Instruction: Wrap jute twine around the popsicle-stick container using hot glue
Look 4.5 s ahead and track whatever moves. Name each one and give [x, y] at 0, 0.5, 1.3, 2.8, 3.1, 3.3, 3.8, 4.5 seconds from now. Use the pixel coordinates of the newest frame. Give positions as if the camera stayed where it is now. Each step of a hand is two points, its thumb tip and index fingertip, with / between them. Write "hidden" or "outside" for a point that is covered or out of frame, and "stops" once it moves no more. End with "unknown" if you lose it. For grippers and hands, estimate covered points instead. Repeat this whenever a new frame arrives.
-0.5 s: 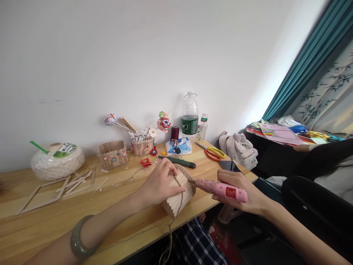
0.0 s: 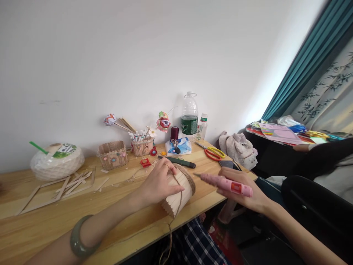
popsicle-stick container: [179, 192] [176, 190] [180, 181] [188, 189] [189, 190] [190, 190] [183, 214] [174, 251]
pink hot glue gun: [226, 185] [204, 165] [206, 169] stops
jute twine strand: [176, 211] [178, 206] [187, 195] [211, 187] [213, 188] [215, 186] [199, 193] [179, 200]
left hand: [182, 186]/[175, 175] [176, 180]/[172, 159] [183, 187]/[173, 152] [191, 195]/[179, 157] [191, 194]/[178, 156] [190, 192]/[178, 155] [178, 169]/[177, 156] [167, 220]/[169, 211]
right hand: [215, 186]/[214, 184] [204, 165]/[205, 160] [190, 193]/[188, 198] [213, 187]/[214, 193] [214, 187]/[215, 192] [216, 186]/[217, 192] unknown

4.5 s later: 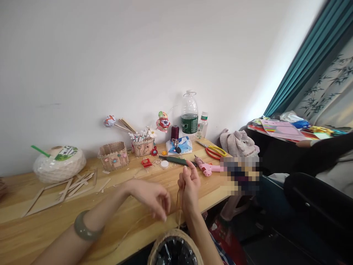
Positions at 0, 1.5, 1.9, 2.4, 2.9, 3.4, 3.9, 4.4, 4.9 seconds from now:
popsicle-stick container: [175, 251] [179, 209] [176, 197] [167, 208] stops
jute twine strand: [180, 200] [210, 179] [202, 189] [168, 178] [146, 174] [188, 189] [189, 200] [189, 198] [188, 205]
left hand: [168, 221]/[170, 211] [173, 212]/[185, 190] [174, 179]/[177, 169] [158, 194]/[151, 190] [152, 166]/[160, 152] [142, 237]/[173, 171] [144, 236]/[172, 174] [146, 234]/[170, 173] [145, 232]/[170, 172]
right hand: [185, 165]/[186, 162] [224, 166]/[217, 167] [203, 198]/[194, 189] [176, 222]/[177, 189] [176, 220]/[177, 189] [193, 197]/[188, 196] [197, 206]/[191, 205] [198, 205]/[193, 204] [193, 211]/[187, 214]

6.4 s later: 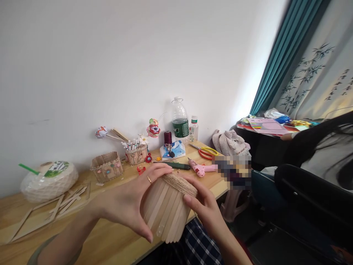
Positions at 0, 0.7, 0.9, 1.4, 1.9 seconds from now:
jute twine strand: [183, 185] [185, 188] [191, 201] [190, 192] [183, 185]
left hand: [153, 242]/[172, 172] [161, 245]/[178, 176] [158, 245]/[177, 175] [162, 247]/[180, 176] [152, 247]/[173, 172]
right hand: [182, 195]/[178, 178] [180, 191]/[176, 180] [192, 182]/[176, 181] [192, 178]/[176, 179] [188, 190]/[180, 178]

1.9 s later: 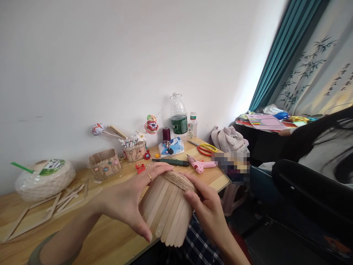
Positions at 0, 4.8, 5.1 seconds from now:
popsicle-stick container: [168, 208] [157, 185] [164, 186]
jute twine strand: [182, 183] [178, 199] [183, 186]
left hand: [150, 246]/[171, 169] [153, 165]/[159, 162] [165, 181]/[162, 170]
right hand: [187, 187]/[179, 175] [251, 170]/[251, 171] [193, 190]/[196, 171]

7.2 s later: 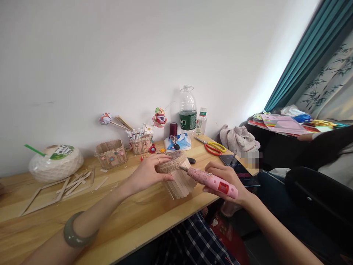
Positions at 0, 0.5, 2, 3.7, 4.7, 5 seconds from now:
popsicle-stick container: [176, 175] [175, 174] [173, 176] [175, 174] [164, 176] [163, 176]
pink hot glue gun: [212, 182] [210, 182] [212, 175] hidden [194, 170] [194, 170]
jute twine strand: [182, 174] [181, 175] [187, 185] [187, 175] [176, 184] [173, 178]
left hand: [175, 178]/[174, 161] [175, 176]/[173, 160] [164, 179]/[170, 162] [169, 175]/[170, 161] [156, 174]/[164, 157] [159, 174]/[166, 157]
right hand: [202, 190]/[205, 184] [198, 187]/[200, 182] [200, 180]/[206, 180] unknown

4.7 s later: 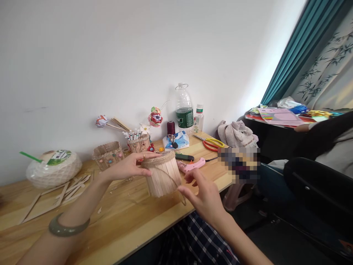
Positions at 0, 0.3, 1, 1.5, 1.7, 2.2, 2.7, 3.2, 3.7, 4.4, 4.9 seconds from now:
popsicle-stick container: [162, 174] [161, 175] [161, 174] [161, 175] [161, 175] [161, 175] [158, 175] [156, 176] [153, 177] [156, 173] [161, 189]
jute twine strand: [174, 182] [171, 176] [161, 182] [171, 164] [172, 163] [172, 161] [171, 159] [168, 160] [165, 159] [163, 162] [165, 168]
left hand: [154, 173]/[161, 156] [157, 173]/[164, 156] [153, 173]/[161, 156] [156, 174]/[164, 157] [155, 173]/[163, 156] [153, 174]/[161, 157] [147, 174]/[157, 157] [143, 175]/[155, 159] [139, 176]/[152, 161] [148, 176]/[158, 159] [156, 186]/[167, 160]
right hand: [179, 182]/[185, 180] [176, 179]/[178, 184] [168, 191]/[166, 197] [180, 162]/[175, 166] [179, 159]/[179, 169] [179, 158]/[181, 169] [177, 157]/[178, 166] [172, 158]/[176, 169] [167, 160]/[174, 166] [164, 165]/[168, 154] [164, 181]/[170, 166]

